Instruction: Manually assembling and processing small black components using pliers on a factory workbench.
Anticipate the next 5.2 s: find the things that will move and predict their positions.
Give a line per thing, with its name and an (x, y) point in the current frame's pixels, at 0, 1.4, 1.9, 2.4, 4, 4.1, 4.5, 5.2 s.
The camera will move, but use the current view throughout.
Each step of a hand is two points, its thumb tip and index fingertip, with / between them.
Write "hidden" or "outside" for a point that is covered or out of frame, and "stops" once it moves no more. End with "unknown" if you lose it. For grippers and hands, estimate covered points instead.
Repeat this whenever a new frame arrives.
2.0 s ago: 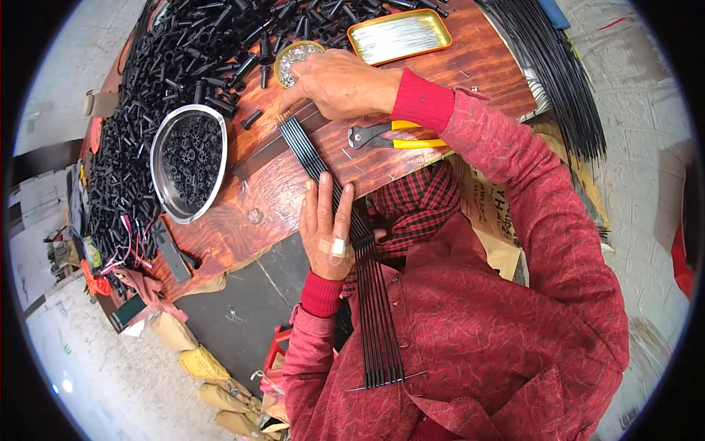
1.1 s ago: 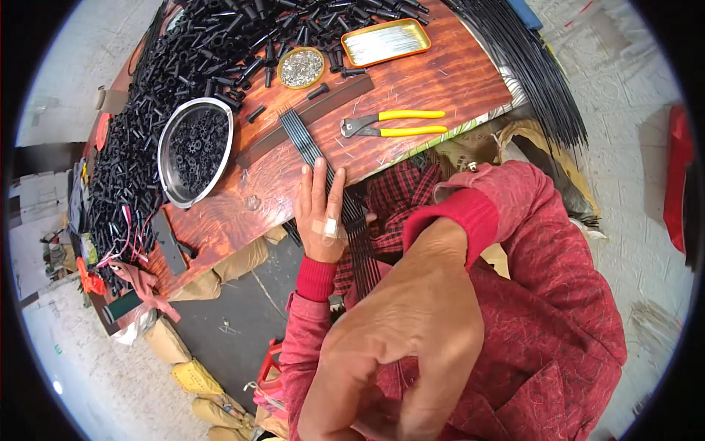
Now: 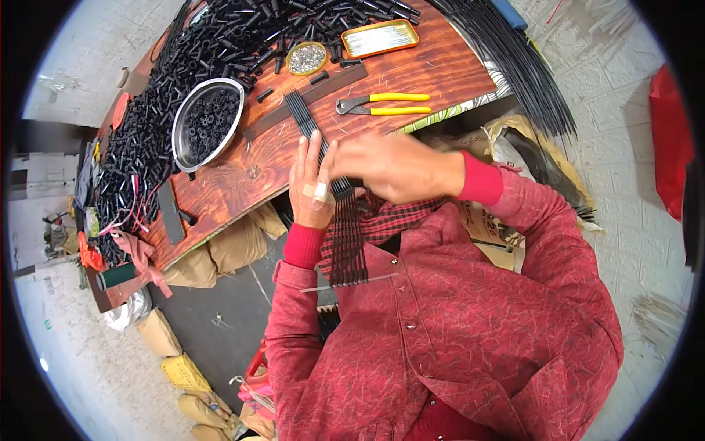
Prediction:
bundle of black umbrella ribs: (343, 193) (333, 64) (364, 152) (368, 150) (348, 190) (342, 190) (242, 164) (302, 187)
left hand: (349, 179)/(333, 141) (287, 119)/(296, 102) (354, 228)/(380, 218) (383, 229)/(380, 218) (354, 313)/(364, 295) (356, 316)/(367, 295) (197, 166)/(204, 130) (268, 145)/(289, 139)
right hand: (367, 177)/(335, 173) (322, 100)/(312, 88) (324, 17)/(326, 31) (338, 19)/(347, 38) (357, 199)/(379, 201) (350, 197)/(373, 200) (246, 185)/(269, 186) (318, 178)/(307, 164)

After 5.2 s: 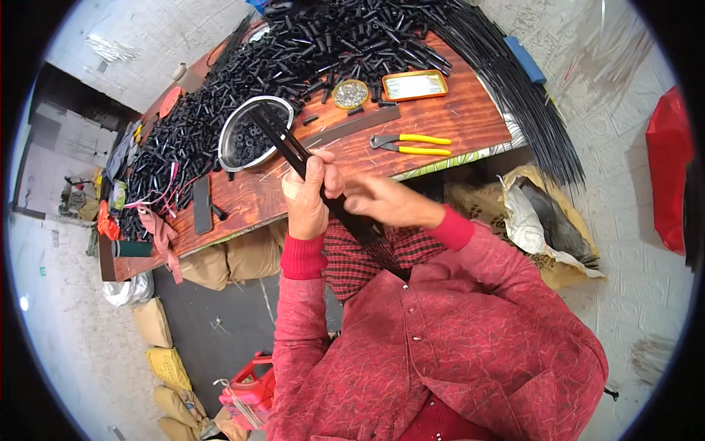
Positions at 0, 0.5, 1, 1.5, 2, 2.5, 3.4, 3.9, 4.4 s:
bundle of black umbrella ribs: (334, 198) (351, 192) (369, 197) (412, 293) stops
left hand: (313, 159)/(330, 158) (341, 149)/(356, 155) (339, 152)/(358, 146) (375, 192)/(394, 180) (293, 186)/(326, 159) (327, 178)/(348, 162) (348, 192)/(351, 175) stops
right hand: (347, 196)/(340, 184) (305, 136)/(313, 135) (359, 202)/(357, 188) (392, 241)/(387, 226) (369, 222)/(361, 228) (366, 221)/(359, 225) (373, 214)/(366, 212) (373, 213)/(365, 213) (367, 216)/(359, 209)

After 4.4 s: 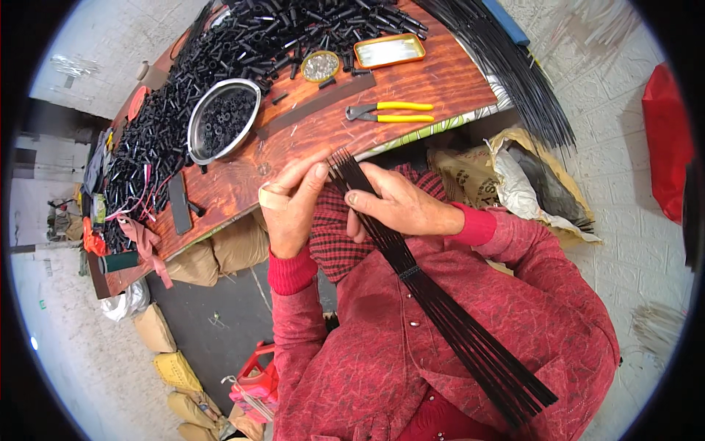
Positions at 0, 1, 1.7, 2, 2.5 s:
bundle of black umbrella ribs: (410, 273) (409, 244) (419, 235) (418, 260) (411, 264)
black plastic runner tube: hidden (311, 33) (290, 73) (308, 153) (281, 134)
left hand: (321, 170)/(323, 152) (307, 40)/(303, 35) (284, 80)/(288, 73) (305, 157)/(315, 148) (288, 127)/(292, 125)
right hand: (349, 196)/(340, 189) (364, 163)/(362, 165) (376, 157)/(377, 166) (364, 171)/(365, 179) (363, 175)/(361, 182)

